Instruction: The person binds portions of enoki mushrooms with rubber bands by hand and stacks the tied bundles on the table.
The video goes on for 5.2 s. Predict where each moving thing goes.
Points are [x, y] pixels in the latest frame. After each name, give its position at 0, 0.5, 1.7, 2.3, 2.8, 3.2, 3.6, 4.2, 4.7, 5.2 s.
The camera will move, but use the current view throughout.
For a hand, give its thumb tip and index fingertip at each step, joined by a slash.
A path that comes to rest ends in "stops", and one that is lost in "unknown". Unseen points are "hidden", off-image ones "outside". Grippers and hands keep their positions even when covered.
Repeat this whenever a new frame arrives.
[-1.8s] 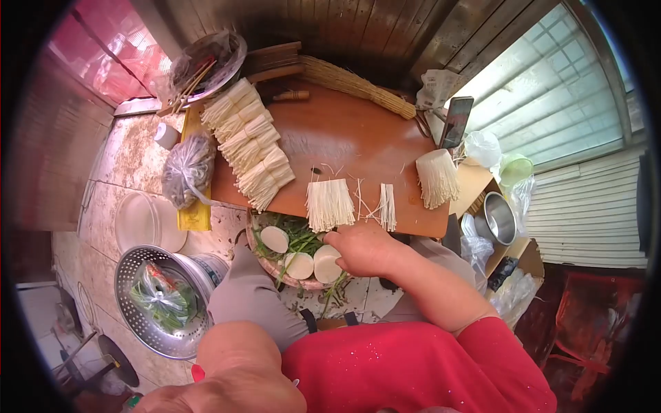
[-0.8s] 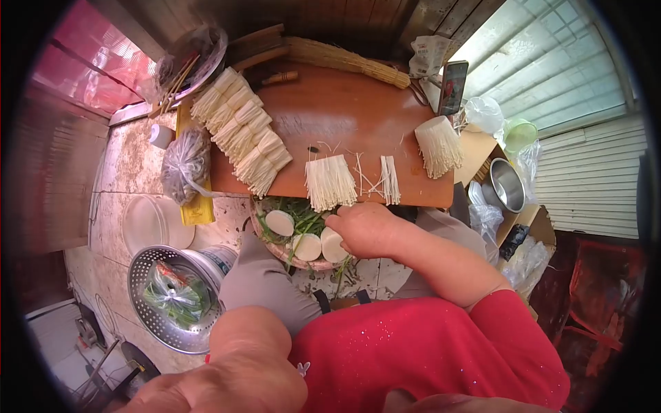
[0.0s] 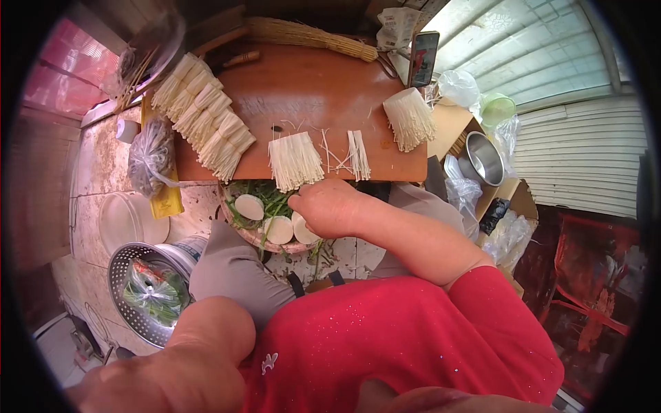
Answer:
enoki mushroom portion: [308, 158] [308, 158] [307, 158] [310, 146] [330, 153] [346, 145] [348, 134] [309, 141] [330, 159] [333, 169]
enoki mushroom clump: [283, 163] [283, 163] hidden [290, 148] [288, 154] [272, 156] [295, 148] [297, 147] stops
right hand: [315, 221]/[308, 210] [313, 215]/[306, 209] [304, 161]/[316, 154] [310, 145]/[307, 136] [327, 152]/[313, 139] [345, 144]/[341, 133] [353, 135]/[338, 112] [336, 149]/[330, 127] [347, 144]/[336, 128] [343, 147]/[332, 137]

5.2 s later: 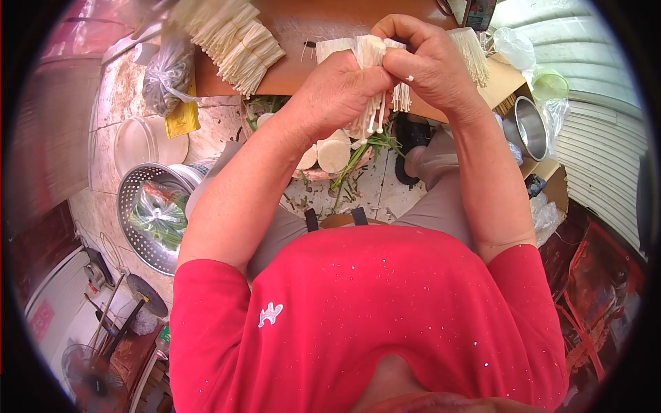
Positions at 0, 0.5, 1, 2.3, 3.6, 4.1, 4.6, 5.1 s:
enoki mushroom portion: [370, 78] [364, 71] [362, 60] [364, 69] [368, 75] [372, 86] [336, 68] [335, 67]
left hand: [390, 78]/[395, 87] [389, 68]/[394, 74] [386, 64]/[385, 77] [377, 73]/[371, 66] [396, 90]/[399, 75] [407, 87]/[408, 90] [368, 33]/[358, 40] [361, 26]/[353, 32]
right hand: [385, 58]/[372, 46] [384, 50]/[373, 43] [378, 51]/[364, 37] [373, 54]/[367, 38] [383, 60]/[382, 47] [384, 59]/[377, 46] [424, 51]/[427, 46] [408, 72]/[417, 70]

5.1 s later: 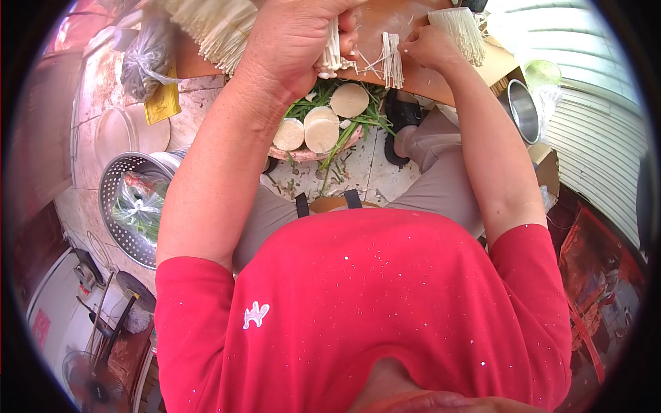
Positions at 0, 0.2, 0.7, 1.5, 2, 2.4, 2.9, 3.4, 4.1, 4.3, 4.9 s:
enoki mushroom portion: [330, 33] [330, 33] [324, 33] [357, 28] [355, 38] [367, 47] [375, 39] [340, 29] [334, 32] [342, 28] [335, 18]
thin sprig of enoki: [387, 59] [387, 59] [387, 56] [384, 23] hidden hidden hidden hidden hidden hidden hidden
yellow rubber band: [426, 55] [426, 55] [426, 55] [426, 55] [426, 55] [426, 55] [426, 55] [426, 55] [412, 41] [408, 37] [390, 9]
left hand: outside outside outside outside/[399, 15] [388, 26]/[384, 35] [400, 60]/[394, 55] [402, 54]/[395, 43] outside/[357, 4] [363, 0]/[359, 1] [373, 12]/[363, 16] [367, 17]/[355, 23]
right hand: [401, 49]/[410, 47] [391, 39]/[404, 39] [384, 42]/[392, 44] [392, 2]/[385, 8] [391, 28]/[387, 16] [375, 37]/[360, 4] [377, 23]/[371, 12] [420, 27]/[423, 26] [424, 50]/[428, 43] [403, 34]/[408, 36] [417, 11]/[398, 15]

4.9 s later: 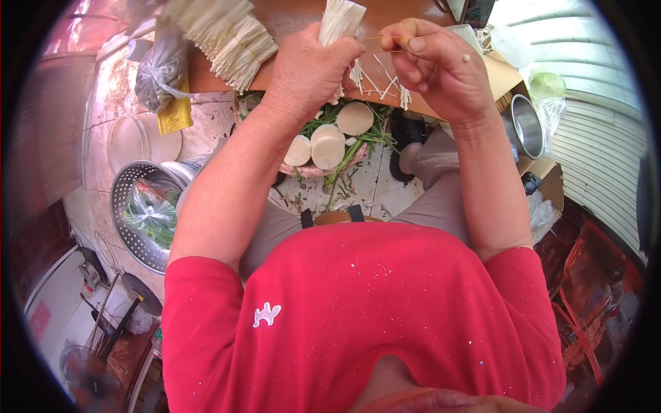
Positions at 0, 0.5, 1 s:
enoki mushroom portion: [336, 45] [338, 52] [371, 78]
yellow rubber band: [384, 38] [402, 32] [378, 64]
left hand: [365, 44]/[355, 50] [361, 41]/[359, 47] [385, 108]/[382, 96]
right hand: [411, 38]/[394, 43] [400, 44]/[371, 34] [371, 90]/[371, 60]

